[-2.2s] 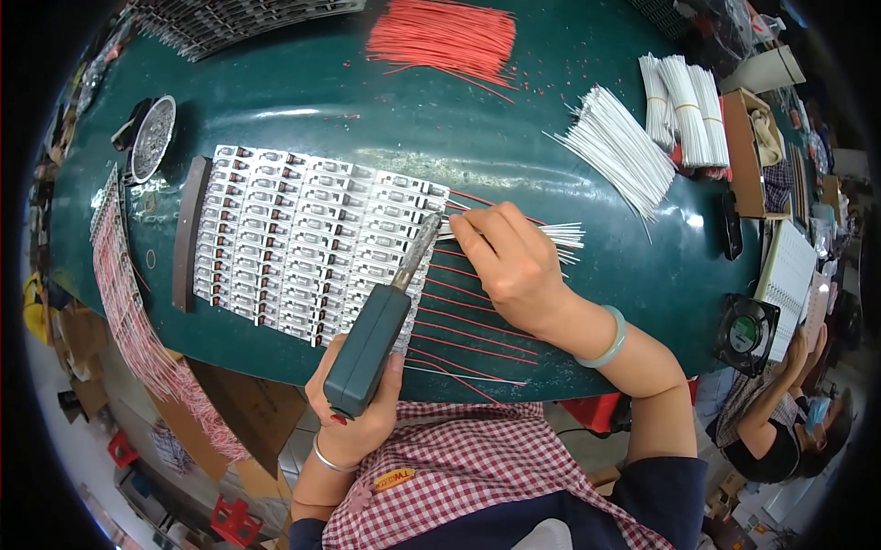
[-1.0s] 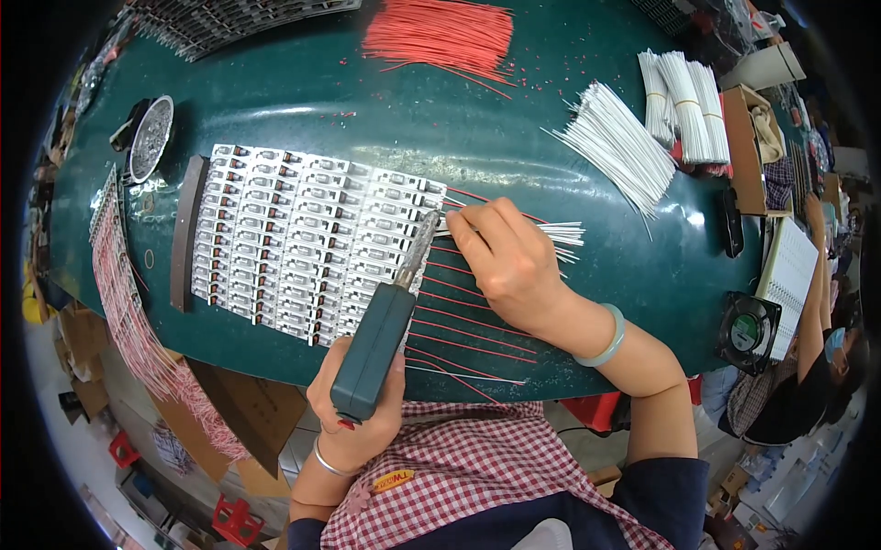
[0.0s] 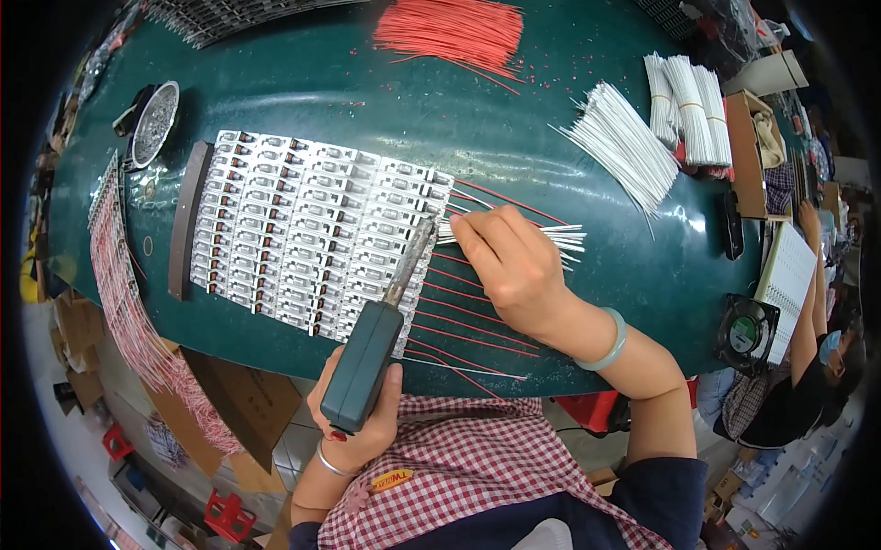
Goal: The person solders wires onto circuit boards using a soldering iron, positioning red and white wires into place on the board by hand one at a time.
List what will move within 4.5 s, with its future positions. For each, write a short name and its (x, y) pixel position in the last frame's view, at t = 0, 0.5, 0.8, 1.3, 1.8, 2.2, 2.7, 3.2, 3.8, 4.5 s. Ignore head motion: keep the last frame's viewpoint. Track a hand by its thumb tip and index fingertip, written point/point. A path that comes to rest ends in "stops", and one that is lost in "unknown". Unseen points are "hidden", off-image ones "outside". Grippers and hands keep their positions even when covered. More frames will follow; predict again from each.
dark green soldering iron: (374, 340) (388, 334) (375, 340) (369, 348) (384, 348) (380, 352) (372, 362) (386, 360) (377, 365) (377, 373)
small bunch of white wires: (513, 236) (514, 236) (515, 236) (514, 237) (510, 245) (511, 245) (509, 254) (507, 257) (506, 259) (500, 273)
left hand: (393, 371)/(379, 354) (399, 365)/(387, 354) (392, 372)/(380, 358) (389, 378)/(376, 360) (395, 380)/(382, 364) (393, 384)/(381, 370) (389, 392)/(376, 375) (397, 387)/(384, 374) (391, 395)/(380, 382) (391, 399)/(381, 384)
right hand: (473, 253)/(461, 217) (471, 254)/(458, 217) (472, 254)/(460, 216) (474, 259)/(461, 223) (468, 263)/(457, 227) (470, 263)/(456, 227) (468, 275)/(457, 237) (465, 278)/(454, 238) (463, 279)/(454, 242) (463, 292)/(450, 254)

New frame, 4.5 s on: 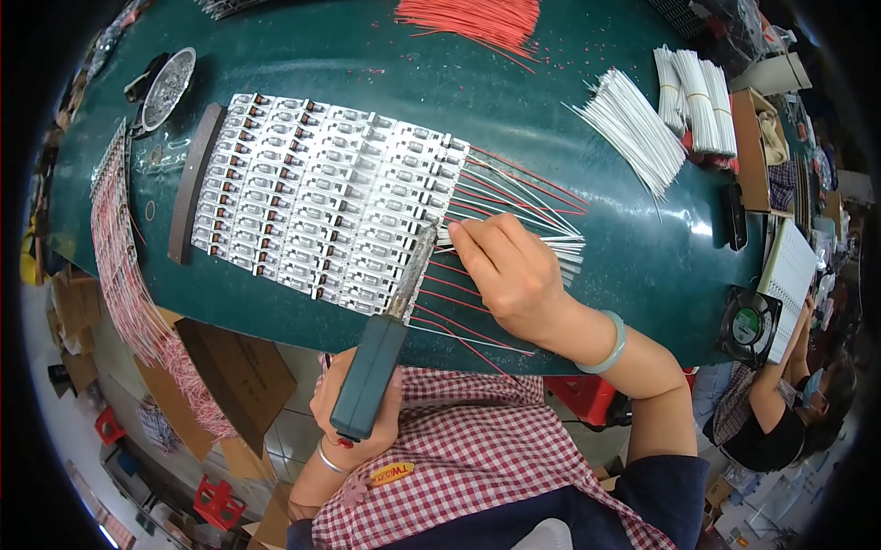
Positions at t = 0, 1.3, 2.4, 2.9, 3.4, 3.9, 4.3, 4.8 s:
dark green soldering iron: (379, 349) (377, 359) (364, 364) (380, 361) (363, 369) (370, 369) (378, 367) (367, 372)
small bunch of white wires: (512, 246) (510, 256) (505, 265) (503, 263) (502, 262) (497, 269) stops
left hand: (392, 378)/(383, 360) (390, 383)/(381, 367) (383, 390)/(369, 371) (386, 387)/(377, 372) (382, 391)/(369, 375) (386, 390)/(373, 376) (385, 389)/(377, 376) (382, 393)/(370, 377)
right hand: (473, 264)/(462, 224) (469, 272)/(458, 235) (465, 281)/(455, 245) (461, 280)/(452, 245) (462, 277)/(454, 244) (462, 289)/(450, 256) stops

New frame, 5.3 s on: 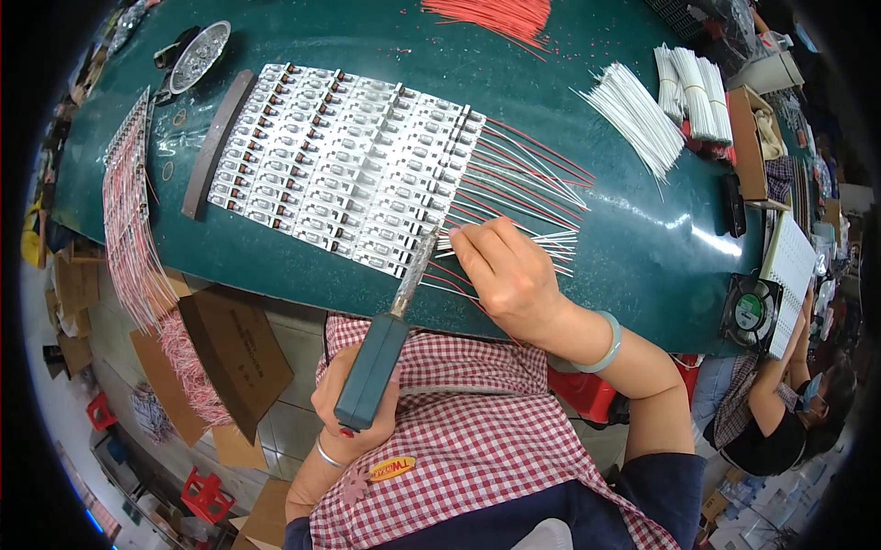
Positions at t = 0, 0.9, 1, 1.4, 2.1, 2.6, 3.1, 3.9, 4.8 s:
dark green soldering iron: (381, 346) (374, 356) (378, 354) (383, 352) (362, 354) (379, 347) (344, 352) (374, 355) (378, 353)
left hand: (391, 372)/(381, 356) (385, 378)/(376, 360) (387, 377)/(379, 361) (387, 377)/(381, 365) (381, 388)/(369, 370) (389, 372)/(379, 355) (372, 384)/(356, 356) (385, 382)/(375, 366) (384, 379)/(376, 366)

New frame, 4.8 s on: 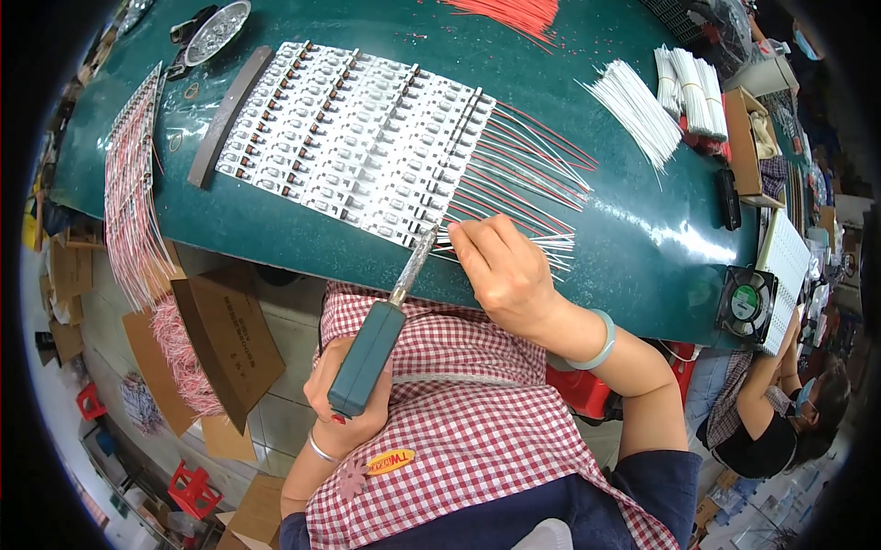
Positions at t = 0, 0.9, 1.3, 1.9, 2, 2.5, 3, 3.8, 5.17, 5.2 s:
dark green soldering iron: (379, 334) (350, 343) (355, 343) (358, 342) (358, 342) (358, 340) (362, 341) (350, 346) (291, 327) (293, 328)
small bunch of white wires: (505, 245) (501, 253) (502, 254) (505, 252) (504, 255) (506, 253) (502, 258) (503, 260) (457, 236) (452, 233)
left hand: (383, 361)/(376, 348) (375, 374)/(358, 352) (375, 373)/(362, 356) (378, 370)/(363, 352) (378, 371)/(363, 351) (375, 370)/(363, 351) (375, 372)/(364, 353) (372, 373)/(360, 355) (323, 364)/(291, 326) (323, 364)/(291, 328)
right hand: (469, 258)/(457, 224) (463, 265)/(455, 238) (465, 265)/(457, 237) (474, 260)/(458, 230) (467, 263)/(457, 232) (468, 263)/(458, 228) (467, 268)/(454, 235) (465, 266)/(456, 235) (426, 231)/(402, 220) (418, 234)/(396, 223)

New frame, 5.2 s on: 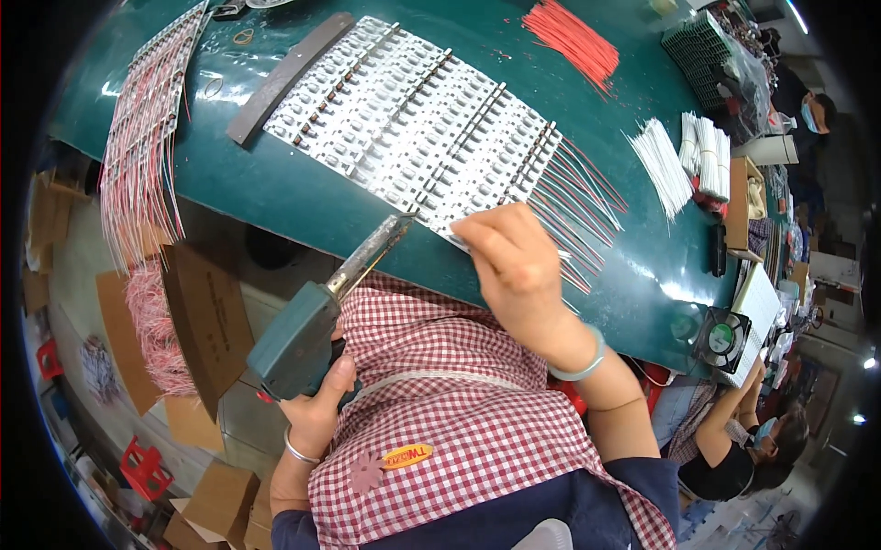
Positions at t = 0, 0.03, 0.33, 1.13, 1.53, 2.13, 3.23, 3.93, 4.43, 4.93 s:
dark green soldering iron: (312, 318) (314, 319) (336, 333) (361, 335) (351, 339) (352, 344) (353, 336) (372, 330) (358, 336) (371, 324)
small bunch of white wires: (512, 250) (507, 247) (500, 254) (498, 254) (499, 252) (498, 249) (503, 239) (504, 237) stops
left hand: (344, 360)/(312, 316) (343, 361)/(312, 319) (361, 367)/(346, 345) (367, 359)/(360, 346) (364, 370)/(354, 351) (365, 373)/(356, 355) (367, 368)/(357, 349) (375, 358)/(371, 343) (371, 367)/(361, 348) (380, 353)/(372, 336)
right hand: (479, 241)/(464, 226) (471, 242)/(457, 228) (459, 256)/(447, 231) (453, 260)/(445, 230) (457, 260)/(444, 231) (454, 265)/(445, 232) (462, 249)/(450, 219) unknown

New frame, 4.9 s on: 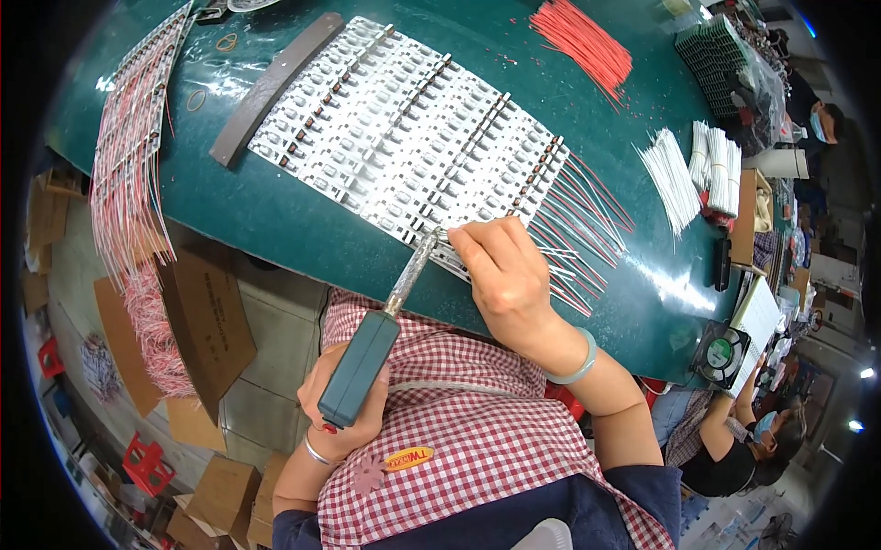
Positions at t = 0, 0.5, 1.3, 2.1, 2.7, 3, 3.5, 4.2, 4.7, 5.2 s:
dark green soldering iron: (372, 342) (363, 346) (373, 334) (376, 333) (363, 335) (376, 328) (383, 325) (378, 318) (392, 313) (372, 321)
small bunch of white wires: (511, 252) (512, 251) (518, 241) (519, 243) (525, 237) (524, 232) (524, 231) (529, 222) stops
left hand: (381, 370)/(373, 355) (377, 372)/(368, 358) (380, 362)/(375, 345) (384, 359)/(378, 346) (378, 364)/(369, 346) (387, 356)/(380, 337) (387, 354)/(383, 340) (389, 351)/(382, 329) (395, 342)/(391, 328) (385, 354)/(378, 332)
right hand: (467, 263)/(458, 229) (467, 265)/(457, 230) (477, 253)/(465, 217) (474, 258)/(466, 220) (485, 250)/(468, 216) (486, 240)/(470, 209) (477, 248)/(471, 210) (490, 223)/(477, 199) stops

